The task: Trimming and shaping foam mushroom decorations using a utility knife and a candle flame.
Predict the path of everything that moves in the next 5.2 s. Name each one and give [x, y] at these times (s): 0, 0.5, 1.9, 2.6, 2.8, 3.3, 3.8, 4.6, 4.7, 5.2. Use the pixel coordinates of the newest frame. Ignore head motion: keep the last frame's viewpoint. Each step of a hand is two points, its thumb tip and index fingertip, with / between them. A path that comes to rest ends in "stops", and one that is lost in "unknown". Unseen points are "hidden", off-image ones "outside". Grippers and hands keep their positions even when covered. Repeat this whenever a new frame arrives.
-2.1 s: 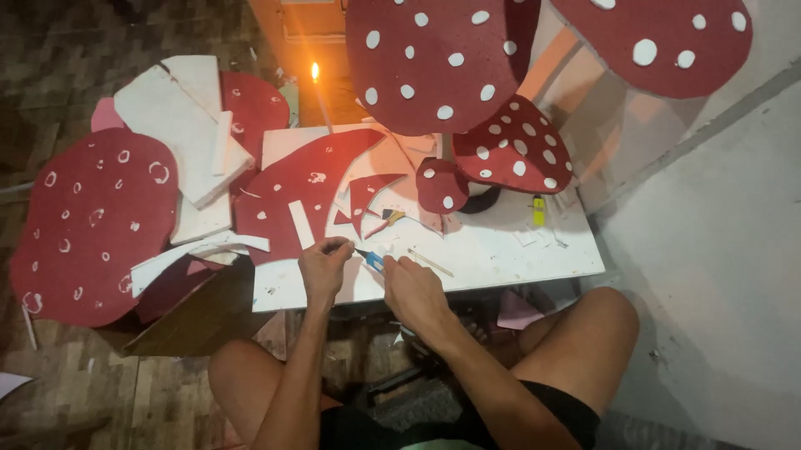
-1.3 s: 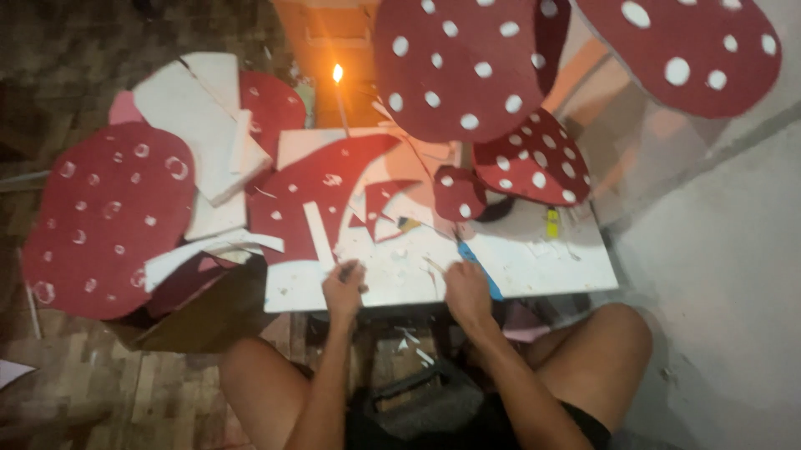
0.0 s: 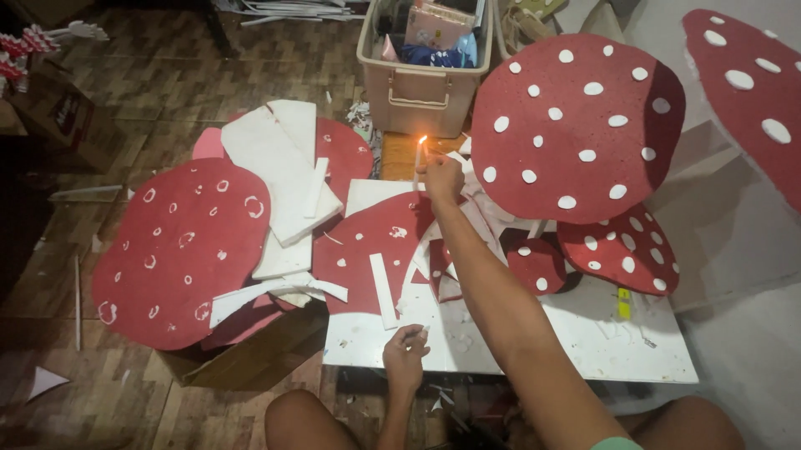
thin pale glue stick: [425, 151] [470, 290] [560, 360] [557, 377] [563, 381] [576, 389] [578, 388] [576, 391] [577, 390] [489, 247]
small white foam dot: [423, 331] hidden [493, 330] [514, 314] [494, 284] [512, 275] [518, 275] [520, 275] [520, 275] hidden
left hand: [423, 331]/[424, 331] [415, 324]/[421, 321] [501, 334]/[498, 329] [526, 322]/[514, 315] [515, 290]/[511, 286] [521, 279]/[520, 279] [519, 275]/[518, 277] [531, 275]/[525, 271] [531, 277]/[526, 271] [440, 298]/[427, 291]
right hand: [431, 152]/[421, 164] [470, 300]/[478, 320] [556, 358]/[548, 323] [550, 380]/[545, 333] [559, 387]/[549, 350] [574, 394]/[563, 360] [573, 390]/[564, 359] [574, 392]/[564, 361] [575, 392]/[566, 361] [491, 273]/[487, 274]

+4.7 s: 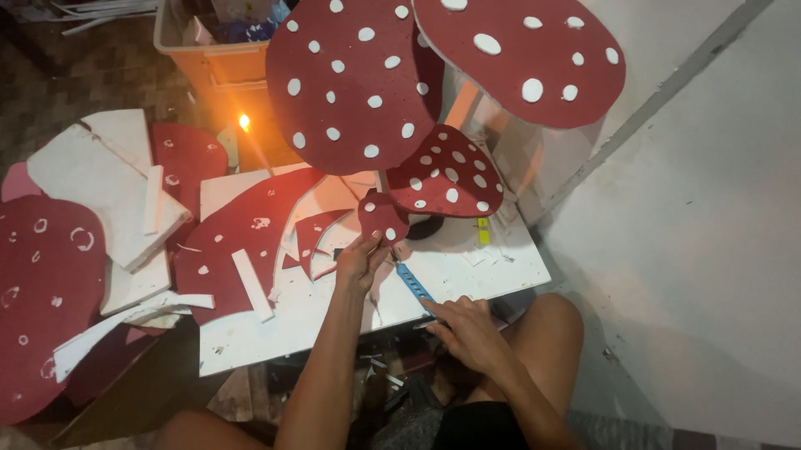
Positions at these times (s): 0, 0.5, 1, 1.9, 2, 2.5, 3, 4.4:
thin pale glue stick: [424, 325] [333, 218] [260, 132] [359, 256] [378, 281] [366, 313] [373, 303] hidden
small white foam dot: hidden hidden hidden hidden hidden [345, 321] hidden [394, 212]
left hand: [380, 233]/[379, 229] [309, 278]/[299, 275] [303, 343]/[302, 332] [337, 318]/[332, 310] [342, 322]/[336, 313] [346, 320]/[349, 326] [358, 303]/[357, 308] [402, 216]/[374, 189]
right hand: [431, 326]/[421, 301] [323, 241]/[328, 242] [269, 136]/[271, 140] [372, 266]/[373, 264] [391, 290]/[390, 286] [377, 307]/[375, 311] [395, 300]/[392, 305] [404, 240]/[408, 230]

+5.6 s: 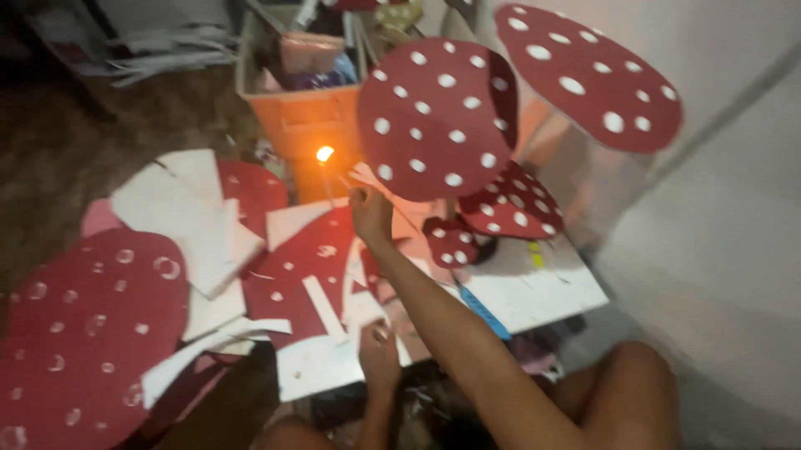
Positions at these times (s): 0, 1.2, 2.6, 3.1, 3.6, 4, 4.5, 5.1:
thin pale glue stick: [347, 183] [413, 260] [447, 305] hidden hidden hidden [491, 330] [469, 323]
small white foam dot: [380, 331] [382, 315] [432, 300] [432, 252] stops
left hand: [391, 327]/[383, 321] [384, 315]/[383, 312] [430, 303]/[434, 307] [431, 252]/[423, 249] [427, 247]/[411, 249] [434, 246]/[432, 249] [349, 288]/[352, 290] [392, 317]/[395, 310]
right hand: [358, 191]/[358, 207] [423, 269]/[423, 269] [467, 306]/[467, 310] [505, 319]/[503, 315] [506, 318]/[506, 315] [509, 319]/[508, 316] [504, 331]/[505, 333] [481, 328]/[483, 332]

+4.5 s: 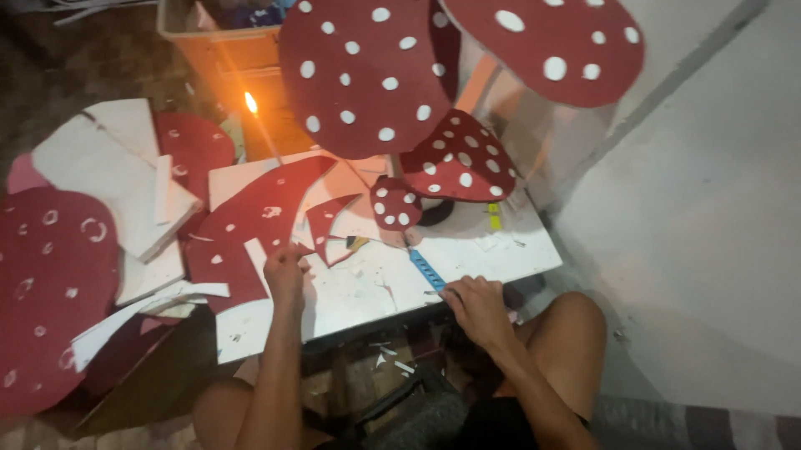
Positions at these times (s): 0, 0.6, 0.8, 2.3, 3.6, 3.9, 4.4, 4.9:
blue utility knife: [427, 271] [427, 271] [427, 271] [429, 267] [347, 302] [373, 306] [379, 316] [366, 297]
thin pale glue stick: [432, 292] [407, 287] [411, 289] [396, 286] stops
left hand: [293, 247]/[298, 250] [339, 277]/[343, 270] [281, 265]/[280, 257] [335, 285]/[333, 278] [328, 290]/[331, 290] [326, 281]/[327, 273] [336, 279]/[339, 272] [328, 280]/[322, 275]
right hand: [444, 294]/[447, 295] [421, 290]/[425, 293] [425, 293]/[428, 296] [430, 282]/[442, 276] [366, 333]/[357, 302] [379, 323]/[379, 303] [376, 309]/[369, 299] [366, 311]/[372, 292]

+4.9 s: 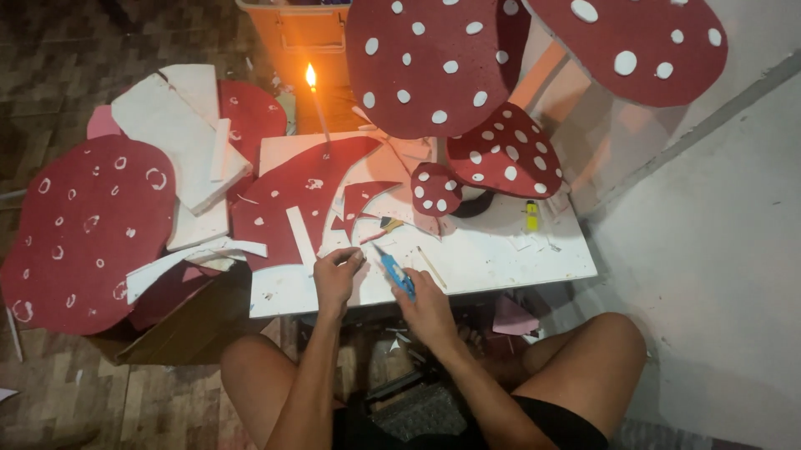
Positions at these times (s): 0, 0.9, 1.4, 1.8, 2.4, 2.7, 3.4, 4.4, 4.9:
blue utility knife: [397, 274] [382, 273] [389, 277] [383, 278] [391, 286] [388, 281] [403, 261] [386, 278] [383, 282]
left hand: [361, 254]/[356, 248] [357, 245]/[353, 241] [365, 262]/[367, 258] [362, 263]/[360, 264] [357, 265]/[359, 259] [363, 264]/[361, 257] [356, 260]/[356, 247] [368, 264]/[362, 253] [359, 270]/[359, 260]
right hand: [395, 287]/[402, 271] [387, 288]/[392, 265] [390, 290]/[395, 274] [389, 296]/[389, 274] [395, 304]/[399, 286] [396, 299]/[399, 278] [411, 275]/[410, 254] [389, 293]/[389, 274] [389, 299]/[389, 281]

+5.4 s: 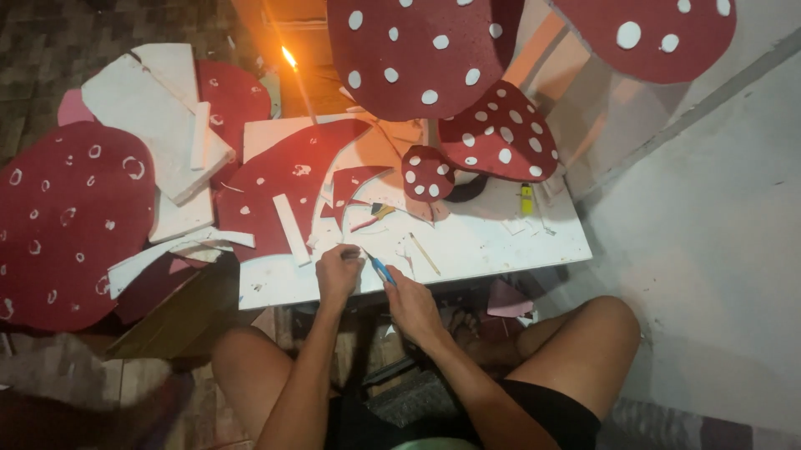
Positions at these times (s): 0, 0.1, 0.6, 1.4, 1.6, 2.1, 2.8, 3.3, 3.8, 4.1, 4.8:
blue utility knife: [382, 271] [379, 272] [374, 278] [367, 279] [365, 279] [380, 285] [369, 285] [369, 276] [374, 284] [383, 276] [446, 239]
small white foam scrap: [360, 254] [358, 254] [352, 266] [353, 266] [352, 268] [353, 268] [350, 266] [347, 260] [352, 264] [344, 262] [336, 265]
left hand: [360, 262]/[358, 249] [359, 264]/[356, 251] [353, 270]/[354, 265] [351, 270]/[353, 268] [351, 271]/[353, 270] [352, 268]/[353, 267] [350, 267]/[347, 264] [347, 265]/[350, 259] [347, 266]/[348, 260] [344, 268]/[339, 259] [341, 266]/[337, 260]
right hand: [384, 284]/[385, 268] [385, 285]/[384, 267] [378, 292]/[375, 273] [374, 304]/[372, 275] [377, 307]/[373, 278] [387, 307]/[387, 282] [379, 307]/[375, 283] [380, 298]/[375, 272] [386, 307]/[379, 281] [394, 294]/[391, 273] [459, 261]/[452, 239]

